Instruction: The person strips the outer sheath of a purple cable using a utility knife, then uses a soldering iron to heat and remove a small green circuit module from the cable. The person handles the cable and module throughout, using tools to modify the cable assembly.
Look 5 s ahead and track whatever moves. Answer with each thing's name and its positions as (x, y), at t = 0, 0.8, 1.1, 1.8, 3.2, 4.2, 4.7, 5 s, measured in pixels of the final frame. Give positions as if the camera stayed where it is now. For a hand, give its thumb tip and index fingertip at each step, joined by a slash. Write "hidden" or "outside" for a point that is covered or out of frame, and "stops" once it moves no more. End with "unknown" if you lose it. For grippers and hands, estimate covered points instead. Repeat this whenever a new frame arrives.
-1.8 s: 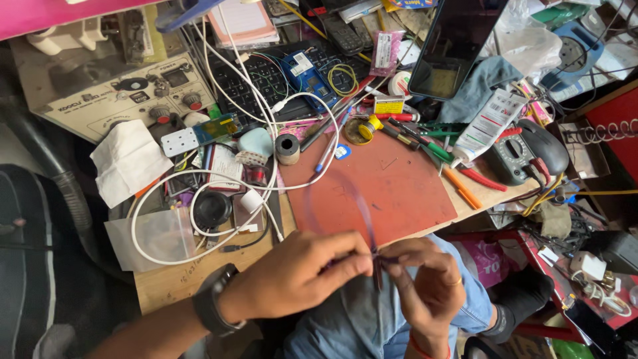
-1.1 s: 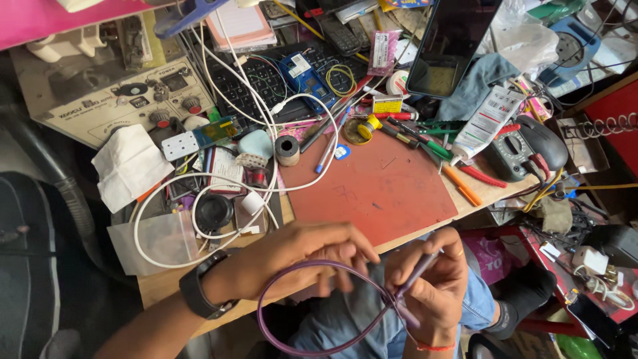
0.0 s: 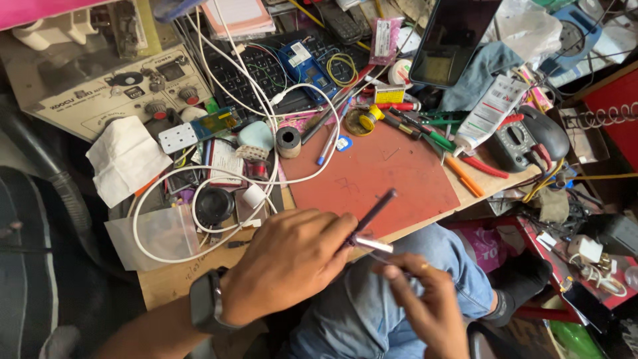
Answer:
purple neckband earphone cable: (361, 234) (360, 216) (367, 220) (372, 235) (375, 242) (374, 252) (356, 221) (384, 197)
left hand: (356, 252)/(348, 231) (361, 243)/(346, 222) (365, 239)/(358, 218) (364, 253)/(359, 235) (363, 264)/(384, 204) (367, 269)/(388, 215) (363, 238)/(371, 225) (361, 222)/(357, 209)
right hand: (385, 272)/(381, 265) (426, 279)/(418, 250) (452, 253)/(461, 249) (413, 262)/(420, 250) (438, 313)/(440, 309) (384, 252)/(381, 228) (438, 207)/(445, 209) (438, 207)/(449, 207)

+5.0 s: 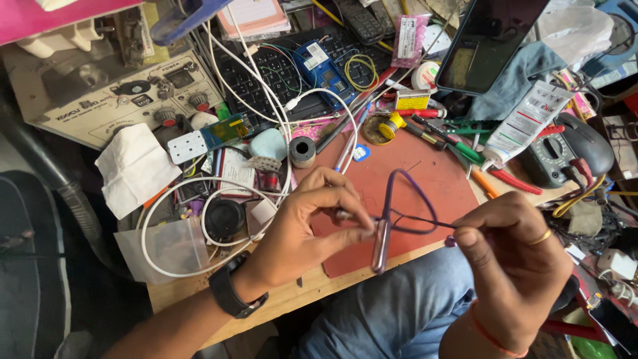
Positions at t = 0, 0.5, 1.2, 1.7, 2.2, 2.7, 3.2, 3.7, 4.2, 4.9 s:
purple neckband earphone cable: (397, 214) (400, 198) (372, 190) (397, 181) (400, 164) (355, 164) (337, 177) stops
left hand: (372, 240)/(368, 226) (394, 264)/(377, 200) (361, 207)/(352, 177) (370, 214)/(361, 181) (390, 235)/(382, 211) (379, 214)/(370, 174) (374, 209)/(369, 187) stops
right hand: (455, 228)/(467, 228) (396, 232)/(401, 221) (397, 162)/(411, 140) (400, 221)/(414, 216) (390, 217)/(399, 192) (390, 223)/(400, 198) (391, 234)/(388, 208) stops

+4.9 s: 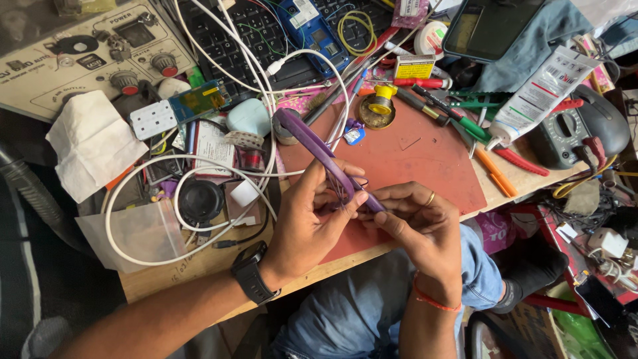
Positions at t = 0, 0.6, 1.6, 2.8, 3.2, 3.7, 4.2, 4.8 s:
purple neckband earphone cable: (322, 158) (321, 158) (320, 158) (349, 150) stops
left hand: (362, 197)/(356, 174) (361, 198)/(355, 175) (360, 198)/(353, 173) (349, 218)/(317, 212) (350, 219)/(383, 191) (373, 229)/(390, 191) (380, 236)/(390, 193) (375, 241)/(385, 219)
right hand: (380, 216)/(379, 196) (378, 216)/(377, 197) (380, 219)/(378, 196) (412, 223)/(426, 203) (520, 162)/(531, 150) (557, 141)/(574, 129) (517, 165)/(526, 153) (381, 150)/(356, 129)

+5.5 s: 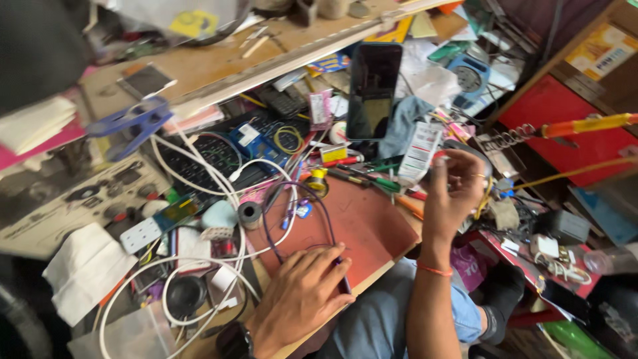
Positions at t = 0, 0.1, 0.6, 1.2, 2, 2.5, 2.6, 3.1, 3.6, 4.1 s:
blue-grey cloth: (403, 124) (403, 124) (403, 124) (417, 86) (407, 95) stops
small clear plastic bag: hidden hidden hidden hidden (408, 127) (483, 128) (500, 198) (519, 231) hidden hidden
right hand: (441, 157)/(449, 154) (428, 162)/(433, 157) (412, 198)/(423, 190) (440, 69)/(442, 62) (407, 135)/(423, 114) (508, 160)/(511, 158) (530, 210)/(529, 206) (544, 242)/(553, 234) (475, 215)/(480, 204) (424, 204)/(425, 192)

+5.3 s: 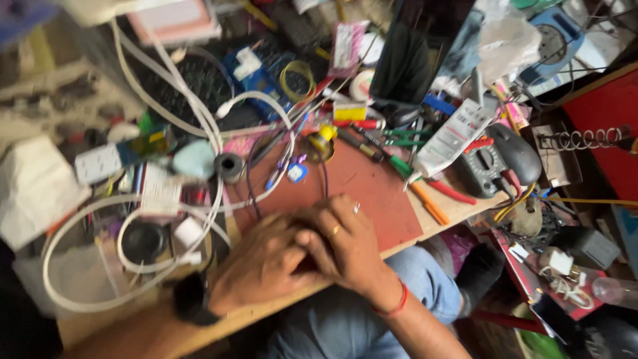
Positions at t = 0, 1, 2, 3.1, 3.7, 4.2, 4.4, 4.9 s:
right hand: (298, 231)/(299, 210) (310, 245)/(313, 227) (318, 225)/(313, 217) (320, 225)/(324, 214) (321, 225)/(327, 210) (321, 227)/(325, 212) (324, 222)/(325, 210) (327, 221)/(326, 211)

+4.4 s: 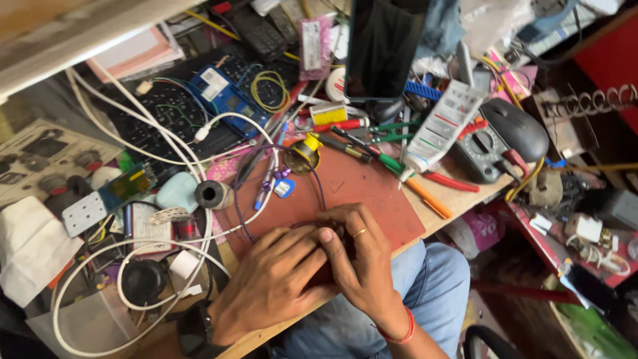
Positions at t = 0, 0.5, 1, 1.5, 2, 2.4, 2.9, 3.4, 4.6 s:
blue utility knife: (423, 91) (423, 91) (423, 91) (423, 91) (423, 91) (423, 91) (425, 82) (537, 68) (379, 315)
left hand: (332, 289)/(329, 242) (335, 286)/(332, 243) (336, 286)/(329, 240) (337, 286)/(331, 240) (339, 287)/(331, 239) (335, 285)/(331, 238) (335, 286)/(331, 237) (334, 286)/(330, 234) (327, 271)/(323, 218)
right hand: (325, 229)/(324, 216) (327, 227)/(325, 217) (338, 224)/(335, 212) (344, 178)/(349, 161) (328, 200)/(330, 185) (391, 172)/(391, 164) (429, 81)/(429, 78) (530, 137)/(534, 130) (354, 292)/(369, 286)

